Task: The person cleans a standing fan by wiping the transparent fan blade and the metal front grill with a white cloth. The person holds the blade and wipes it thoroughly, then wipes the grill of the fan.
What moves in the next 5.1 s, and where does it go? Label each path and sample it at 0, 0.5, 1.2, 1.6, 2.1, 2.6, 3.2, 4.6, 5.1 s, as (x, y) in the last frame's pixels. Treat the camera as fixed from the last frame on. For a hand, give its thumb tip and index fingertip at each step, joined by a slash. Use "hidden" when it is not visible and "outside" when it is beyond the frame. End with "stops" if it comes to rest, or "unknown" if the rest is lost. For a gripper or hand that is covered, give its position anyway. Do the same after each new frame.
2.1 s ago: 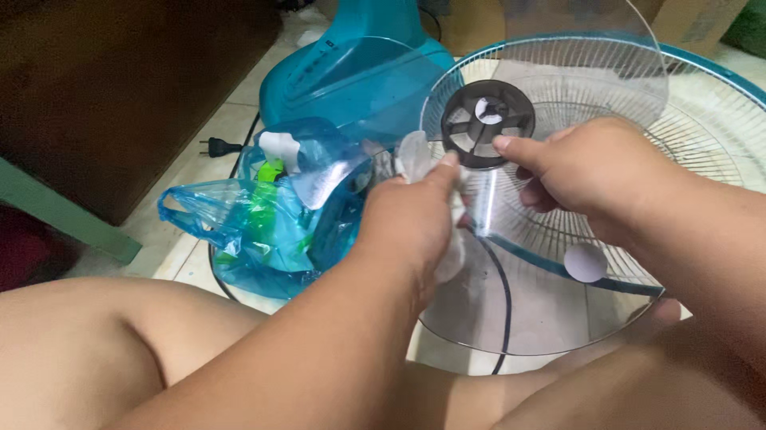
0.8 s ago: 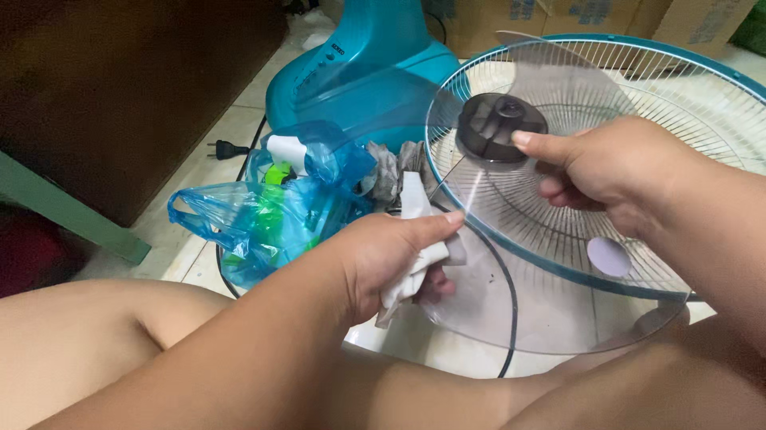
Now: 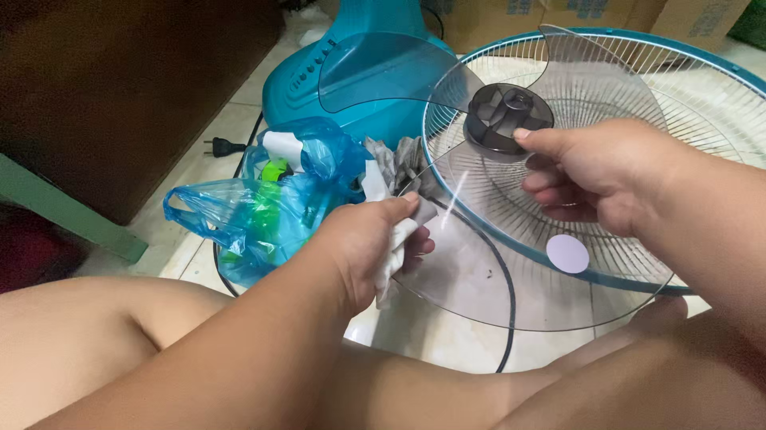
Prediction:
transparent fan blade with dark hub: (507, 122) (518, 110) (557, 120) (574, 116) (580, 103) (554, 102) (519, 143) (511, 155) (509, 159)
white cloth: (393, 233) (391, 228) (397, 219) (411, 209) (424, 216) (391, 213) (361, 224) (301, 168) (347, 176)
left hand: (410, 198)/(423, 214) (405, 187)/(416, 211) (393, 163)/(411, 182) (399, 152)/(415, 168) (410, 162)/(433, 176) (378, 149)/(404, 175) (344, 163)/(376, 197) (326, 163)/(295, 189) (382, 181)/(334, 176)
right hand: (525, 138)/(534, 171) (530, 131)/(536, 164) (544, 134)/(539, 167) (557, 128)/(546, 157) (566, 118)/(543, 148) (562, 86)/(511, 140) (593, 109)/(581, 143) (530, 117)/(552, 153) (529, 122)/(553, 160)

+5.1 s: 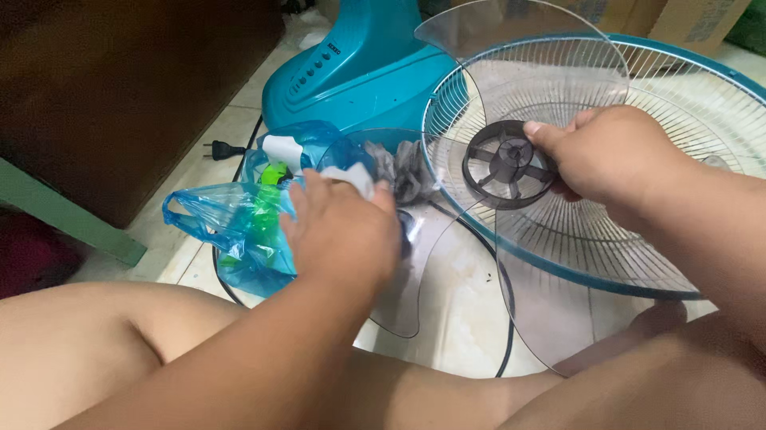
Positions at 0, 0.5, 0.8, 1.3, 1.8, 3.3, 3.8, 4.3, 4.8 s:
transparent fan blade with dark hub: (509, 165) (487, 174) (492, 166) (444, 150) (482, 143) (493, 138) stops
white cloth: (347, 182) (409, 153) (480, 155) (439, 120) (450, 106) (490, 138) (430, 126) (462, 142) (465, 143)
left hand: (382, 187)/(334, 181) (440, 169)/(403, 148) (512, 188)/(463, 115) (465, 145)/(415, 116) (491, 122)/(430, 125) (467, 192)/(458, 170) (433, 127)/(411, 125) (447, 188)/(461, 154) (454, 171)/(474, 158)
right hand: (528, 128)/(553, 166) (501, 135)/(533, 172) (510, 128)/(525, 169) (509, 118)/(511, 117) (500, 104)/(412, 165) (488, 152)/(441, 163) (494, 138)/(444, 158) (483, 146)/(442, 168) (487, 146)/(445, 169)

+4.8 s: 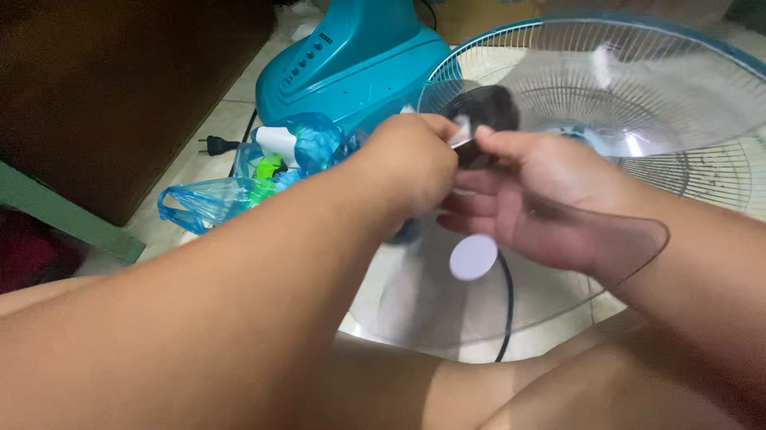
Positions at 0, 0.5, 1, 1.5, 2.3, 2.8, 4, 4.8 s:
transparent fan blade with dark hub: (481, 125) (464, 133) (460, 133) (459, 133) (476, 133) (467, 141) (464, 139) (470, 141)
white cloth: (457, 131) (439, 151) (426, 148) (420, 128) (429, 114) (430, 116) (465, 137) (480, 125)
left hand: (447, 160)/(467, 146) (441, 176)/(440, 172) (421, 179)/(422, 150) (410, 125)/(387, 103) (439, 175)/(439, 151) (440, 190)/(426, 160) (440, 182)/(452, 151) (470, 187)/(481, 134)
right hand: (478, 133)/(437, 158) (463, 152)/(428, 168) (459, 151)/(428, 170) (455, 151)/(429, 165) (472, 168)/(442, 177) (463, 179)/(430, 191) (477, 149)/(419, 153) (472, 190)/(423, 182)

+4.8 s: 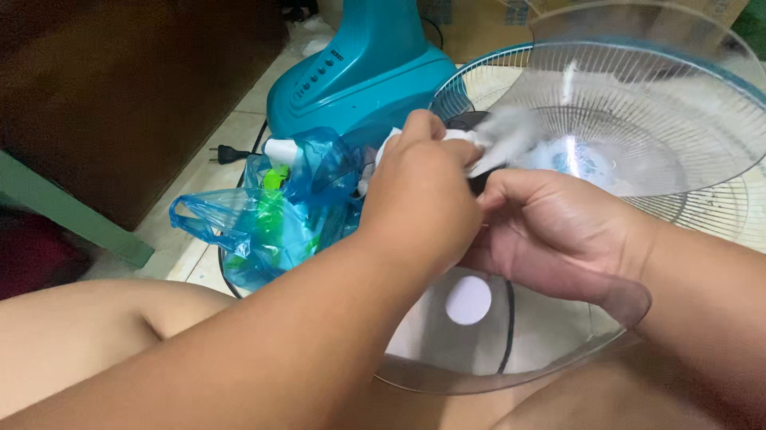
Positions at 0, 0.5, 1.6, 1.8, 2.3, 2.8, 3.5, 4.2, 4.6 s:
transparent fan blade with dark hub: (475, 155) (479, 151) (474, 146) (470, 145) (466, 157) (456, 144) (450, 144) (421, 151) (476, 159)
white cloth: (485, 141) (482, 120) (463, 75) (457, 79) (413, 116) (376, 201) (376, 171) (345, 164) (411, 170)
left hand: (474, 199)/(485, 149) (470, 171)/(475, 124) (472, 108)/(456, 117) (468, 114)/(447, 126) (440, 143)/(433, 145) (398, 190)/(391, 227) (404, 170)/(407, 205) (376, 155)/(366, 187) (440, 178)/(420, 204)
right hand: (476, 202)/(429, 193) (470, 195)/(457, 206) (471, 206)/(417, 199) (466, 199)/(419, 196) (476, 206)/(432, 205) (486, 191)/(446, 194) (470, 157)/(448, 205) (476, 198)/(496, 173) (458, 202)/(507, 149)

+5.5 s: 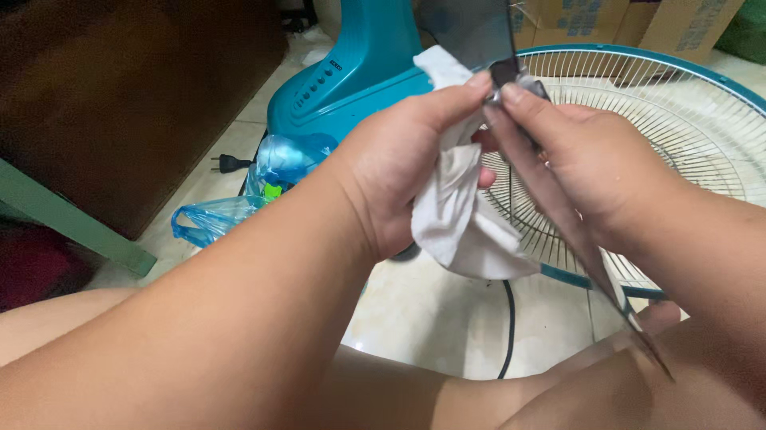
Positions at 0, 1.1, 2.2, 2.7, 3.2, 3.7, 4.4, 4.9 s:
transparent fan blade with dark hub: (515, 102) (502, 123) (478, 139) (475, 143) (445, 160) (446, 163) (460, 134) (456, 156)
white cloth: (460, 197) (471, 215) (466, 248) (468, 245) (436, 211) (442, 219) (449, 198) (461, 218)
left hand: (486, 77)/(506, 107) (491, 101)/(506, 120) (461, 144)/(473, 156) (448, 142)/(472, 155) (399, 136)/(445, 135) (444, 167)/(460, 179) (423, 140)/(422, 129) (401, 116)/(457, 144)
right hand: (517, 93)/(490, 130) (512, 115)/(484, 142) (475, 138)/(475, 158) (471, 144)/(469, 159) (449, 167)/(456, 180) (444, 162)/(452, 176) (472, 134)/(471, 168) (453, 153)/(467, 180)

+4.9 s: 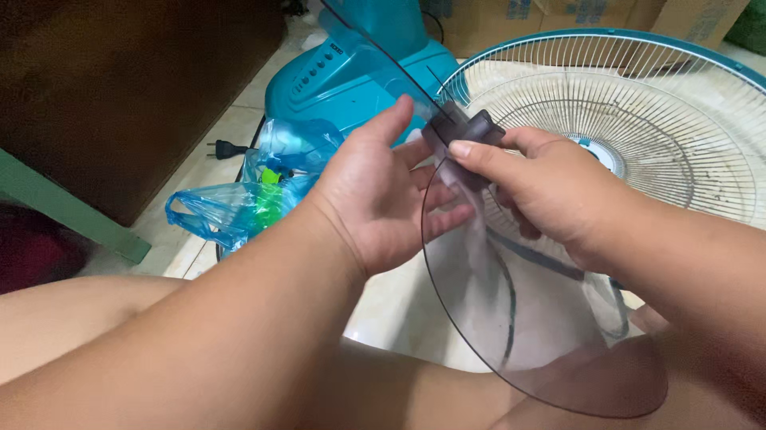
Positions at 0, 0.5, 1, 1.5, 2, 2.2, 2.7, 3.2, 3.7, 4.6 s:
transparent fan blade with dark hub: (460, 143) (450, 143) (440, 162) (438, 161) (445, 161) (446, 158) (444, 161) (445, 157) (434, 177) (434, 165)
white cloth: (464, 209) (452, 201) (460, 227) (447, 222) (446, 222) (445, 214) (451, 226) (449, 225) (446, 249) (431, 221)
left hand: (403, 101)/(461, 131) (393, 124)/(423, 127) (386, 134)/(444, 160) (394, 140)/(417, 147) (407, 142)/(437, 156) (408, 142)/(431, 146) (411, 145)/(446, 170) (410, 145)/(443, 157) (401, 169)/(431, 190) (396, 156)/(416, 163)
right hand: (457, 140)/(471, 169) (453, 147)/(461, 172) (444, 175)/(455, 175) (437, 172)/(445, 170) (444, 174)/(449, 173) (445, 170)/(452, 175) (440, 174)/(448, 172) (439, 166)/(452, 174) (429, 194)/(445, 178) (434, 193)/(451, 171)

